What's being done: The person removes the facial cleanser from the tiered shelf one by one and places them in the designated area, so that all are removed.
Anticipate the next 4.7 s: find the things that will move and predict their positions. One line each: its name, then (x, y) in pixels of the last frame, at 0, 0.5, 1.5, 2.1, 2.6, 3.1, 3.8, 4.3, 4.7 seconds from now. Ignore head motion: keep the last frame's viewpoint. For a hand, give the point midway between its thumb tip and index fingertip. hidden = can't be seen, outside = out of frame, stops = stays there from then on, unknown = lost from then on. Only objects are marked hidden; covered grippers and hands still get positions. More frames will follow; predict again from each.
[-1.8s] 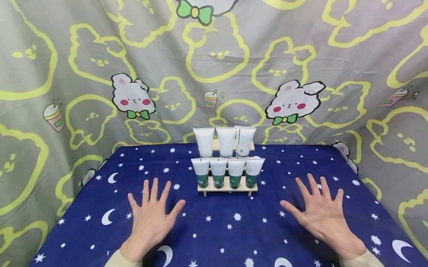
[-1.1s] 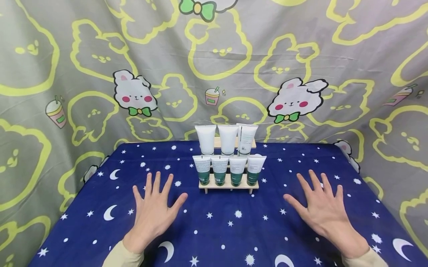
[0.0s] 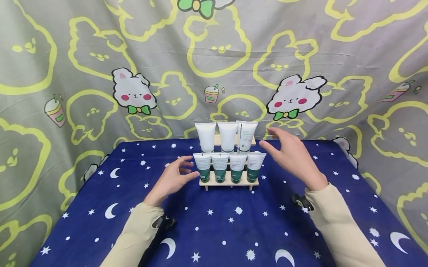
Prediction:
white cleanser tube with green cap: (245, 137) (246, 138) (251, 138) (272, 138) (277, 151) (275, 161) (271, 169) (268, 177) (268, 178)
left hand: (195, 165) (199, 173) (203, 183) stops
right hand: (265, 135) (251, 136) (255, 135) (279, 135) (285, 145) (281, 151) (276, 158) (272, 167) (272, 171)

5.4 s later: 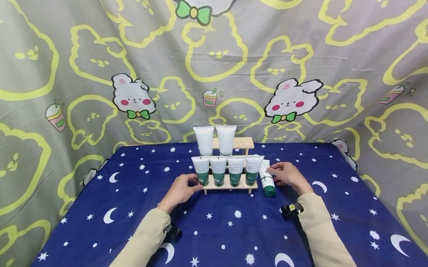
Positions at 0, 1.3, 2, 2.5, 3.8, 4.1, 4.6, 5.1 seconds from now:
white cleanser tube with green cap: (226, 141) (226, 141) (226, 141) (226, 141) (254, 142) (261, 142) (278, 147) (288, 147)
right hand: (271, 170) (263, 132) (234, 130) (230, 136) (261, 136) (269, 136) (287, 138) (302, 138)

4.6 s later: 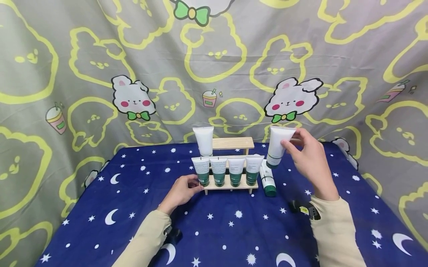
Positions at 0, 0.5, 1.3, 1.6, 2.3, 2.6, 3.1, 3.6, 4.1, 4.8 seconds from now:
white cleanser tube with green cap: (278, 147) (288, 147) (287, 167) (284, 174) (281, 182) (281, 182) (279, 180) (277, 179) (281, 177) (281, 177)
right hand: (287, 137) (302, 137) (295, 152) (291, 158) (287, 167) (285, 168) (283, 169) (281, 168) (286, 147) (253, 135)

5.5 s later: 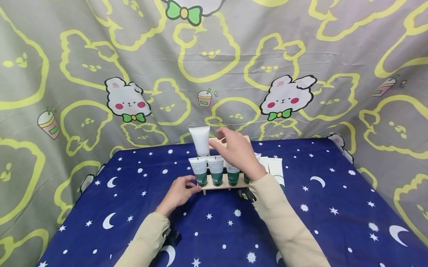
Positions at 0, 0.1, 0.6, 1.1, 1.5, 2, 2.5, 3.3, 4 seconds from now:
white cleanser tube with green cap: (201, 142) (201, 142) (201, 142) (200, 142) (205, 142) (222, 139) (240, 137) (268, 138) (288, 147)
right hand: (212, 138) (209, 138) (204, 136) (202, 137) (207, 134) (225, 129) (245, 126) (275, 128) (300, 138)

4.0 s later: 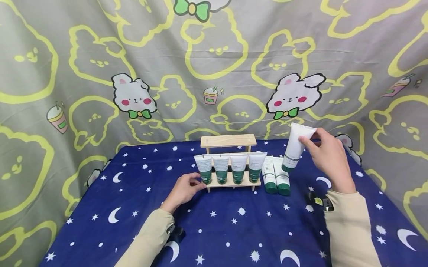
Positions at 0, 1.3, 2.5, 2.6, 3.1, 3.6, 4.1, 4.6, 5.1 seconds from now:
white cleanser tube with green cap: (296, 147) (300, 173) (292, 179) (292, 179) (294, 182) stops
right hand: (307, 138) (307, 162) (299, 164) (299, 164) (305, 155) (308, 144) (284, 153) (266, 162) (262, 163)

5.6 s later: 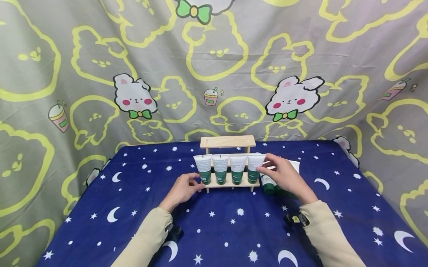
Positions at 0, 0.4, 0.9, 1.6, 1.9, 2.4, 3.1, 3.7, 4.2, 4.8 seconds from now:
short green and white cleanser tube: (254, 168) (264, 163) (290, 153) (311, 166) (310, 173) (306, 180) (298, 177) stops
right hand: (260, 169) (271, 164) (296, 151) (320, 162) (318, 169) (311, 174) (303, 172) (303, 171) (303, 157) (296, 151)

